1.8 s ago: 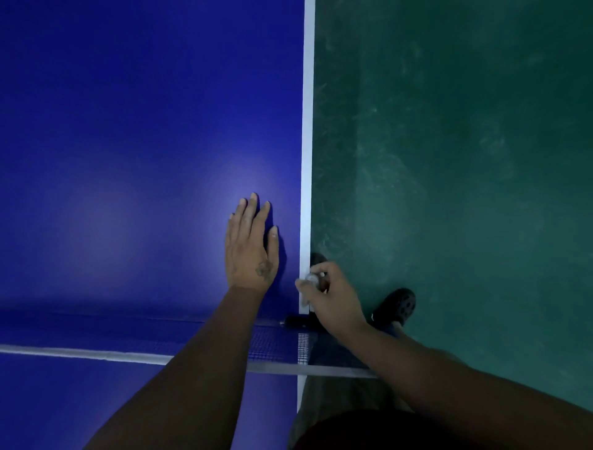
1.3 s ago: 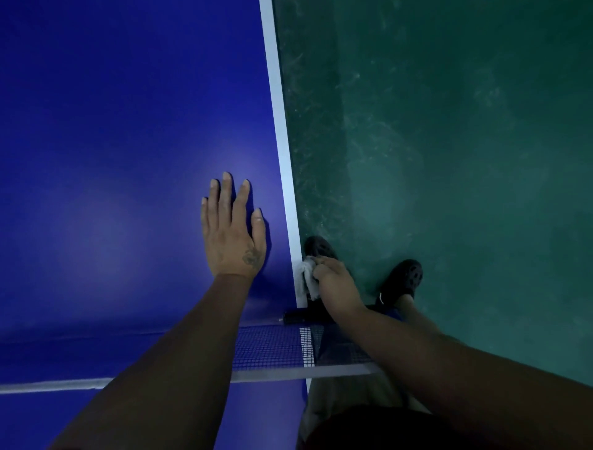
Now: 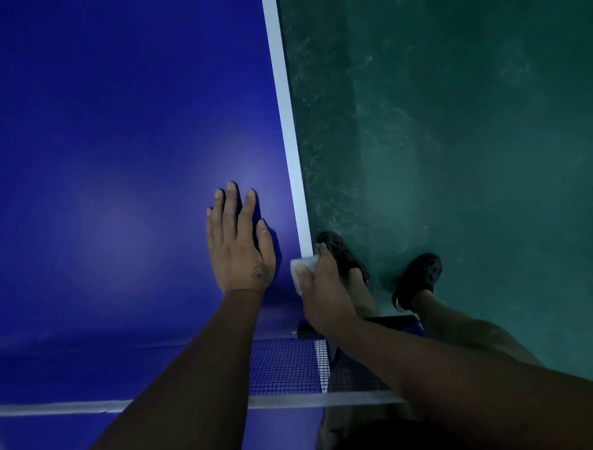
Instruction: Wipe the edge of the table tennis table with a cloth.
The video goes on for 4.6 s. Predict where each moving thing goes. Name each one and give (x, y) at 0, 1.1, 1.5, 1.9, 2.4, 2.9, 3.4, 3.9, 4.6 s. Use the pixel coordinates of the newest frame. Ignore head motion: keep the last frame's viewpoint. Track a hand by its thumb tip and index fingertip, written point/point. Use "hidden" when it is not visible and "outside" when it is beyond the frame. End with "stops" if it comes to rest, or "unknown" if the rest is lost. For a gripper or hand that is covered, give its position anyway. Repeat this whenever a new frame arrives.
small white cloth: (303, 271) (300, 225) (286, 145) (275, 88) (271, 65) (270, 34) (273, 36) outside outside
left hand: (254, 219)/(242, 190) (247, 176)/(225, 146) (240, 71)/(198, 51) (229, 71)/(195, 49) (225, 74)/(192, 50) (224, 75)/(194, 51) (225, 79)/(195, 53) (215, 66)/(186, 42) outside
right hand: (299, 266)/(319, 243) (295, 225)/(300, 218) (283, 139)/(287, 148) (271, 74)/(293, 78) (264, 50)/(284, 60) (260, 20)/(273, 31) (260, 18)/(290, 13) outside outside

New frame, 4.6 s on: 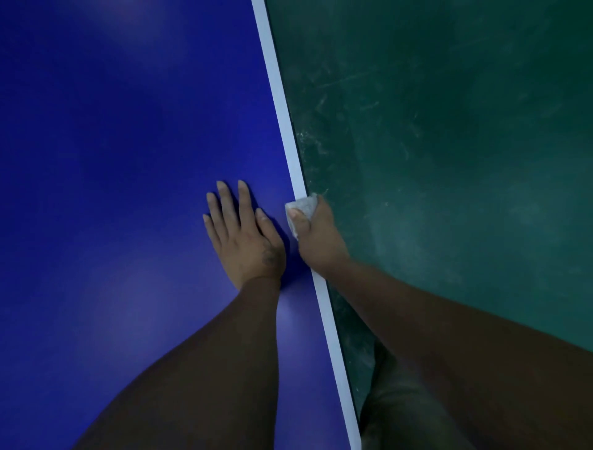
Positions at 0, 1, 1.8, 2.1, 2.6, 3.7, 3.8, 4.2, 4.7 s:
small white cloth: (302, 211) (279, 104) (266, 56) outside outside outside outside outside outside
left hand: (251, 211)/(233, 184) (252, 211)/(234, 186) (210, 18)/outside (210, 20)/outside (210, 23)/(190, 0) outside outside outside outside
right hand: (293, 211)/(301, 209) (267, 97)/(279, 103) (254, 50)/(260, 62) outside outside outside outside outside outside

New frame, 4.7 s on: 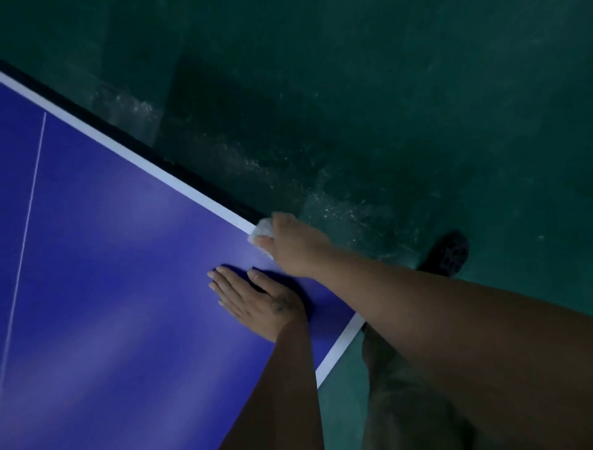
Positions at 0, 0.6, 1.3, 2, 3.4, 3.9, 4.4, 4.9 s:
small white cloth: (261, 232) (240, 220) (192, 193) (177, 187) (128, 154) (86, 128) (74, 120) (76, 121)
left hand: (248, 276)/(218, 273) (247, 279)/(220, 273) (250, 280)/(221, 275) (250, 279)/(223, 272) (85, 170)/(69, 168) (88, 171)/(71, 169) (90, 173)/(77, 171) (96, 176)/(78, 172)
right hand: (256, 239)/(269, 231) (234, 225)/(239, 223) (180, 197)/(202, 194) (169, 192)/(172, 202) (117, 159)/(128, 161) (71, 129)/(93, 137) (58, 121)/(83, 125) (61, 122)/(84, 125)

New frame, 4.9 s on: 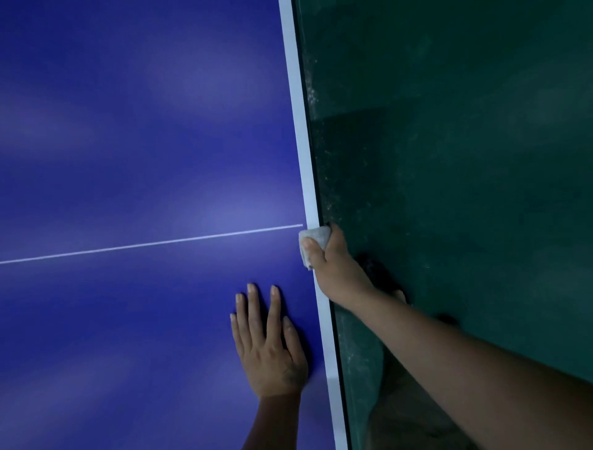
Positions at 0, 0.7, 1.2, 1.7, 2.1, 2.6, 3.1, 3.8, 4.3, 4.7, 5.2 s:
small white cloth: (314, 241) (304, 177) (302, 138) (293, 73) (283, 3) outside outside outside outside outside outside
left hand: (280, 317)/(267, 287) (246, 112)/(242, 87) (260, 38)/(245, 12) (257, 43)/(243, 16) (257, 47)/(244, 21) (255, 48)/(245, 24) (256, 49)/(248, 24) (256, 52)/(248, 28) outside outside outside
right hand: (306, 239)/(312, 240) (295, 169)/(310, 168) (295, 124)/(315, 121) (283, 58)/(302, 65) outside/(289, 9) outside/(280, 1) outside/(281, 8) outside outside outside outside

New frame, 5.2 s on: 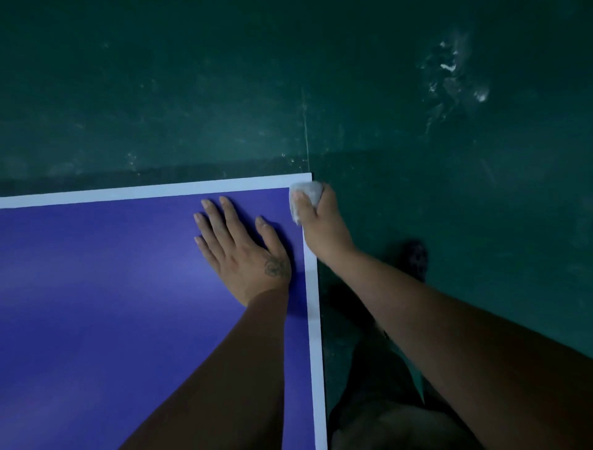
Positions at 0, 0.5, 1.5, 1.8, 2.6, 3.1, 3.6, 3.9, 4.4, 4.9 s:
small white cloth: (306, 197) (297, 174) (211, 197) (202, 195) (190, 194) (138, 198) (82, 204) (106, 198) (39, 205) outside
left hand: (252, 221)/(215, 204) (240, 226)/(204, 210) (219, 245)/(182, 251) (218, 245)/(182, 252) (221, 245)/(185, 251) (182, 247)/(155, 258) outside (3, 234)/outside (14, 235)/outside (21, 241)/(3, 252)
right hand: (294, 192)/(297, 207) (287, 181)/(301, 190) (197, 200)/(212, 187) (189, 197)/(203, 189) (167, 198)/(186, 183) (115, 202)/(135, 186) (58, 209)/(87, 194) (75, 200)/(111, 192) (5, 208)/(48, 196) outside

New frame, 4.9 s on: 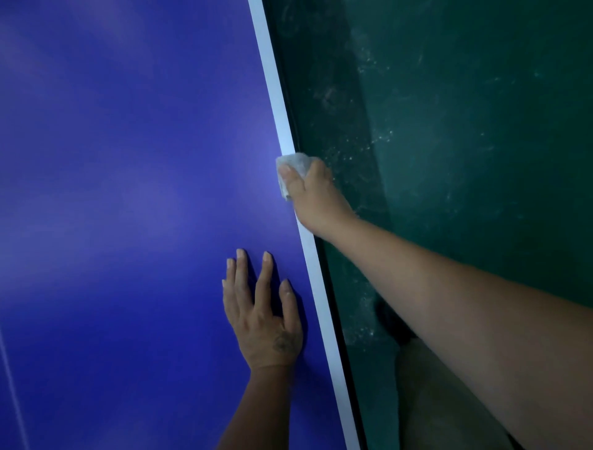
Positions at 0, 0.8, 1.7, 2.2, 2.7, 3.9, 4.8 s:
small white cloth: (294, 169) (293, 178) (273, 70) (268, 18) outside outside outside
left hand: (278, 282)/(261, 257) (280, 286)/(261, 257) outside outside outside outside outside
right hand: (283, 164)/(300, 169) (281, 171)/(307, 162) (262, 47)/(283, 64) outside/(271, 20) outside outside outside

